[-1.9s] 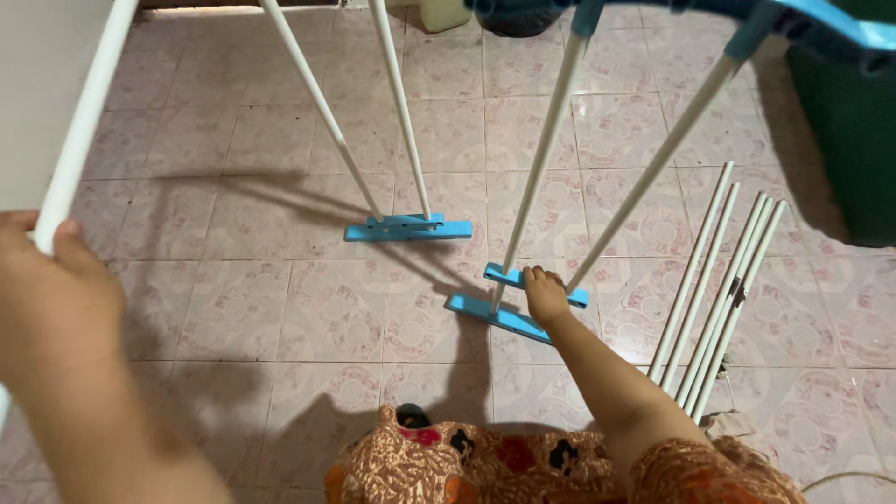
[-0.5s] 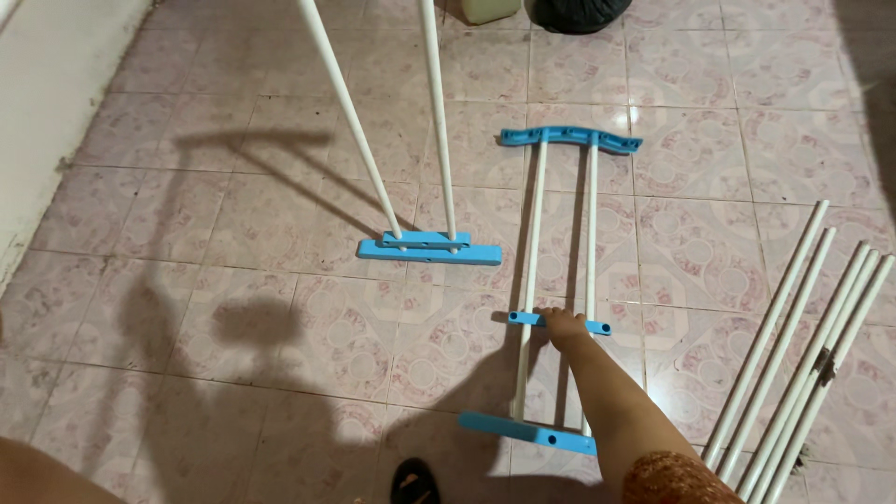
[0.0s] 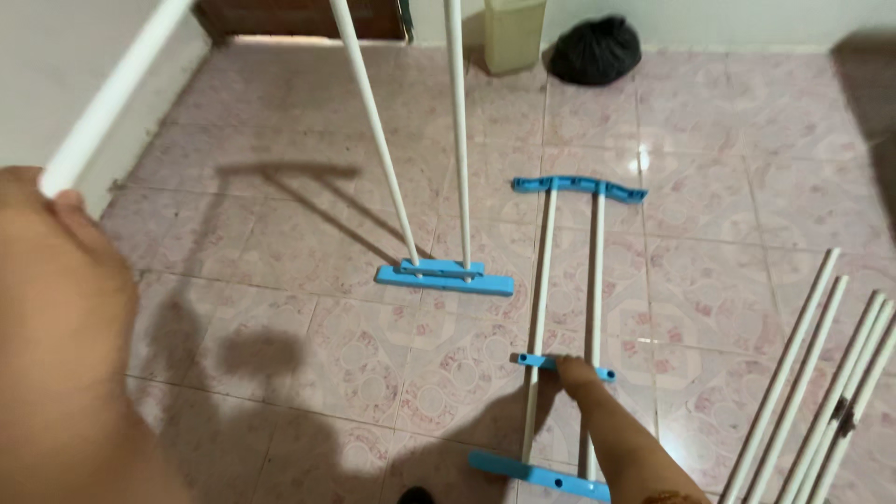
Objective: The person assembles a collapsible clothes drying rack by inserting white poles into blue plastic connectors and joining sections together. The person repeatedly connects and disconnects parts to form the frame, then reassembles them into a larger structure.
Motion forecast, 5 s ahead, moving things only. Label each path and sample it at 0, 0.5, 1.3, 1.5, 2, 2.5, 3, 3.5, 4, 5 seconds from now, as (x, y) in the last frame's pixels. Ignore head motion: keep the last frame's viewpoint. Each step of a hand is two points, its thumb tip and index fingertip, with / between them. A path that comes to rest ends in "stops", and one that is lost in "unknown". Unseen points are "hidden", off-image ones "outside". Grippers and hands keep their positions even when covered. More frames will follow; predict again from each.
rack side frame with blue middle crossbar: (568, 325) (577, 354) stops
rack side frame with two white poles and stacked blue base: (417, 140) (389, 166) (370, 233) (351, 202) (395, 208) hidden (396, 265) (346, 311) (441, 366) (387, 461)
long white pole: (87, 133) (47, 239) (137, 180) (152, 180) (272, 256) (553, 408) (785, 268) (819, 185) outside outside
curved blue plastic connector: hidden outside hidden hidden hidden hidden (255, 68) (191, 90) (402, 82) (311, 121)
left hand: (64, 201)/(54, 197) (67, 235)/(34, 202) (112, 266)/(115, 241) (158, 269)/(169, 248) (219, 239)/(244, 223) (305, 243)/(322, 238) (470, 198)/(479, 206) (552, 236)/(541, 233) (677, 293)/(670, 300) (331, 259)/(311, 246)
right hand: (561, 371)/(555, 357) (513, 360)/(517, 354) outside/(245, 503) outside outside unknown

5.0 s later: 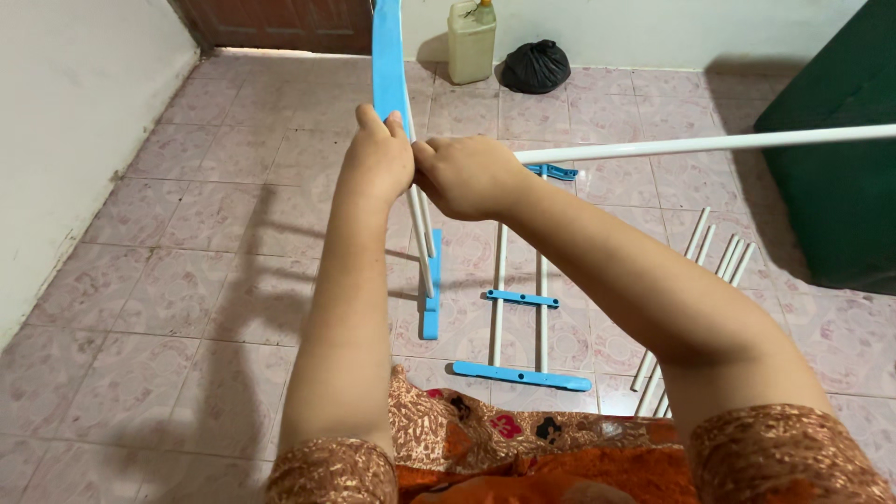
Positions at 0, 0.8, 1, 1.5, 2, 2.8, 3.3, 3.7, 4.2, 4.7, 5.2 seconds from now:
rack side frame with two white poles and stacked blue base: (417, 217) (416, 214) (409, 206) (402, 183) (401, 190) hidden hidden hidden (444, 161) (448, 258) (550, 176)
long white pole: (665, 146) (666, 130) (654, 112) (608, 142) (640, 251) (681, 278) (674, 270) (678, 288) stops
curved blue plastic connector: (388, 49) (375, 42) (363, 48) (351, 61) (342, 69) hidden hidden hidden (405, 53) (454, 116) (502, 147)
left hand: (394, 112)/(376, 118) (385, 113)/(369, 120) (371, 113)/(357, 121) (353, 116)/(344, 129) (345, 114)/(338, 127) unknown
right hand: (415, 174)/(426, 164) (415, 176)/(435, 171) (425, 181)/(459, 166) (572, 204)/(559, 193) (629, 293)/(625, 281) (615, 366)/(610, 356) (608, 363)/(612, 363) (591, 352)/(599, 344) (529, 246)/(527, 221) (453, 237)/(447, 194) (555, 260)/(555, 224)

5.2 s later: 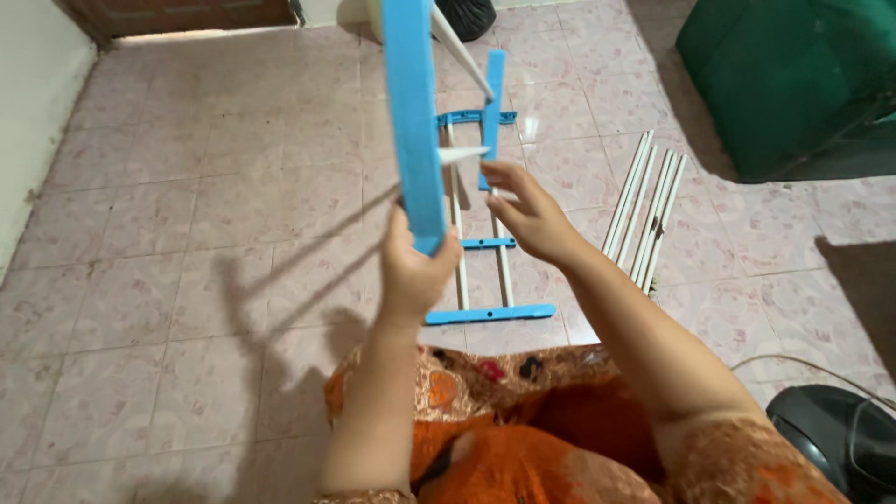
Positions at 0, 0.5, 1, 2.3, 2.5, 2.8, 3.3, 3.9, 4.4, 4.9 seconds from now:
rack side frame with two white poles and stacked blue base: (462, 119) (532, 146) (517, 146) (444, 142) (437, 146) (453, 160) (455, 133) (461, 117) (467, 121) (469, 155)
curved blue plastic connector: (412, 98) (516, 103) (494, 120) (480, 93) (461, 93) (461, 88) (477, 91) (430, 113) (508, 142) (569, 132)
left hand: (456, 234)/(438, 198) (519, 244)/(509, 215) (513, 242)/(503, 205) (476, 247)/(459, 182) (468, 236)/(455, 171) (448, 228)/(447, 170) (458, 234)/(467, 176) (499, 231)/(469, 177) (547, 251)/(543, 208) (465, 190)/(462, 159)
right hand: (486, 199)/(481, 165) (541, 213)/(540, 191) (522, 216)/(526, 190) (427, 193)/(433, 189) (430, 201)/(432, 196) (442, 204)/(437, 197) (452, 188)/(450, 149) (487, 169)/(480, 162) (538, 192)/(554, 165) (574, 205)/(582, 189)

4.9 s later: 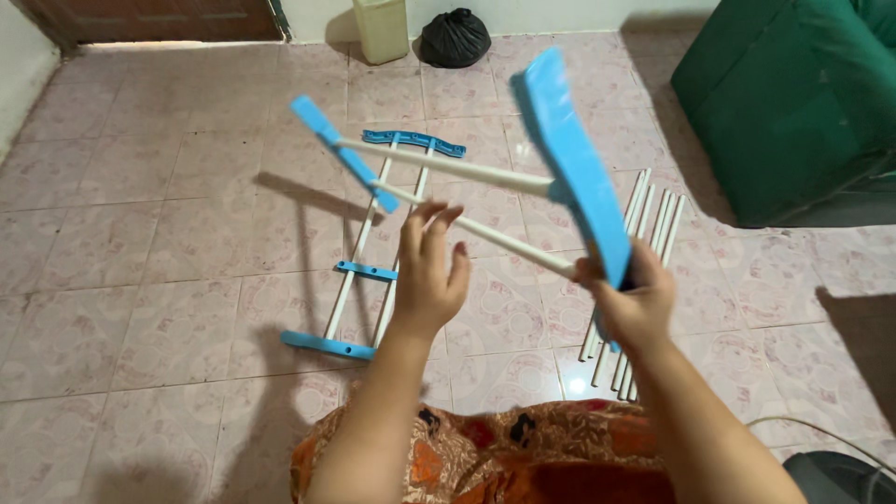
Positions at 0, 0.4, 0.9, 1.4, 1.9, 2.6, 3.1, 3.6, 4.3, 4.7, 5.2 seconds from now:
rack side frame with two white poles and stacked blue base: (469, 199) (384, 269) (379, 281) (391, 269) (418, 257) (429, 251) (431, 250) (434, 251) (434, 248) (438, 251) (428, 253)
curved blue plastic connector: (584, 182) (524, 219) (534, 239) (536, 236) (566, 242) (554, 238) (554, 229) (565, 236) (568, 229) (573, 235) (562, 227)
left hand: (462, 243)/(461, 209) (494, 234)/(490, 219) (525, 256)/(515, 260) (524, 249)/(515, 253) (547, 314)/(545, 308) (526, 291)/(532, 277) (532, 294)/(535, 277) (542, 290)/(533, 274) (542, 293)/(535, 275) (547, 294)/(542, 275) (547, 301)/(541, 281)
right hand: (585, 265)/(595, 247) (535, 277)/(536, 252) (508, 243)/(534, 234) (516, 242)/(540, 233) (543, 215)/(555, 202) (535, 263)/(548, 244) (539, 264)/(550, 231) (546, 258)/(560, 239) (550, 263)/(564, 243) (554, 265)/(567, 244) (551, 276)/(559, 241)

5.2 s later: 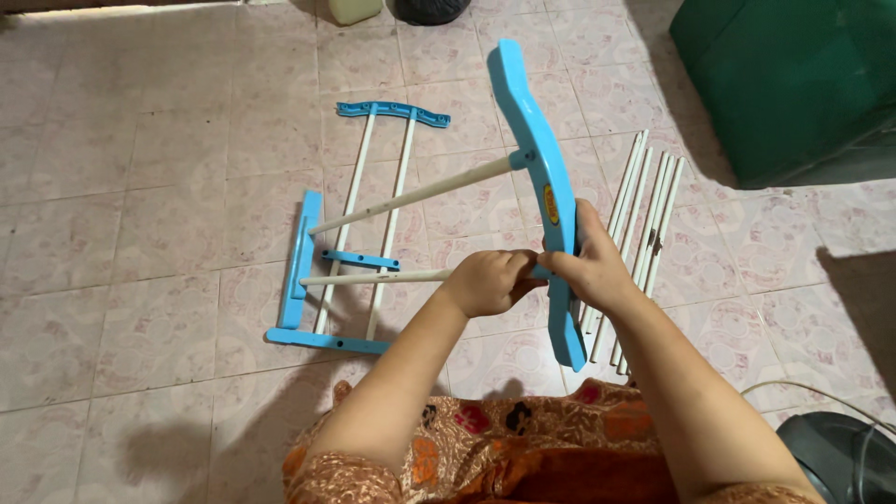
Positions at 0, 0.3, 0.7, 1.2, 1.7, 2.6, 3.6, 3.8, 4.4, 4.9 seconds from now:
rack side frame with two white poles and stacked blue base: (409, 238) (386, 239) (373, 253) (382, 271) (393, 280) (384, 247) (392, 157) (419, 127) (494, 177) (477, 198)
curved blue plastic connector: (556, 203) (538, 201) (535, 215) (536, 242) (543, 257) (520, 207) (543, 101) (453, 52) (416, 142) (384, 226)
left hand: (540, 283)/(534, 261) (485, 209)/(477, 180) (500, 225)/(507, 210) (507, 245)/(508, 229) (509, 241)/(502, 224) (513, 274)/(511, 259) (487, 179)/(476, 182) (463, 98)/(459, 112) (502, 191)/(503, 201) (372, 209)/(383, 215)
right hand: (545, 258)/(552, 218) (539, 272)/(539, 225) (514, 233)/(526, 211) (505, 241)/(515, 220) (507, 242)/(514, 229) (522, 219)/(516, 226) (602, 202)/(584, 177) (563, 219)/(555, 199) (519, 224)/(512, 189) (433, 234)/(421, 226)

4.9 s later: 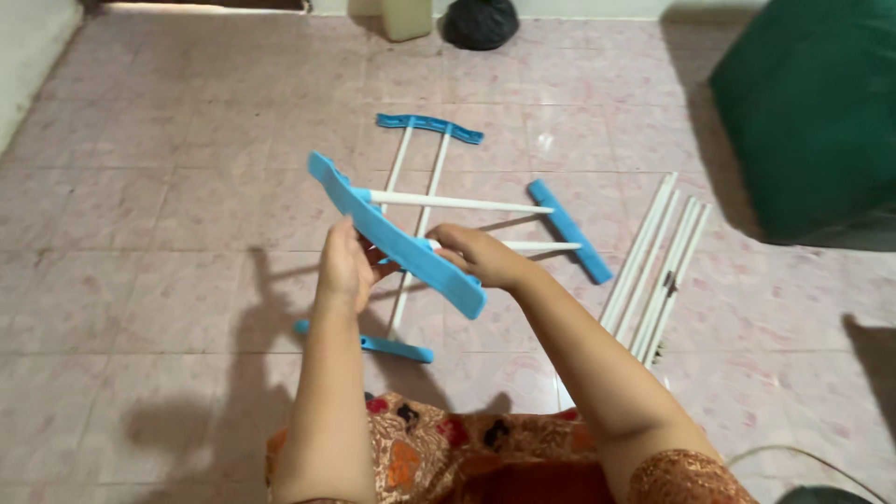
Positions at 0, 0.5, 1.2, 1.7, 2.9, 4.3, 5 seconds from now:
rack side frame with two white poles and stacked blue base: (483, 225) (472, 224) (471, 229) (478, 261) (453, 263) (454, 228) (424, 216)
curved blue plastic connector: (392, 241) (379, 237) (374, 240) (372, 304) (355, 298) (301, 232) (338, 220)
left hand: (385, 224)/(395, 231) (394, 234)/(380, 211) (394, 252)/(380, 222) (374, 231)/(370, 236) (353, 222)/(343, 223) (286, 217)/(318, 229) (326, 222)/(356, 215)
right hand: (436, 254)/(427, 246) (420, 273)/(407, 253) (417, 225)/(417, 196) (383, 248)/(378, 243) (382, 267)/(376, 237) (402, 274)/(405, 268) (405, 252)/(397, 236)

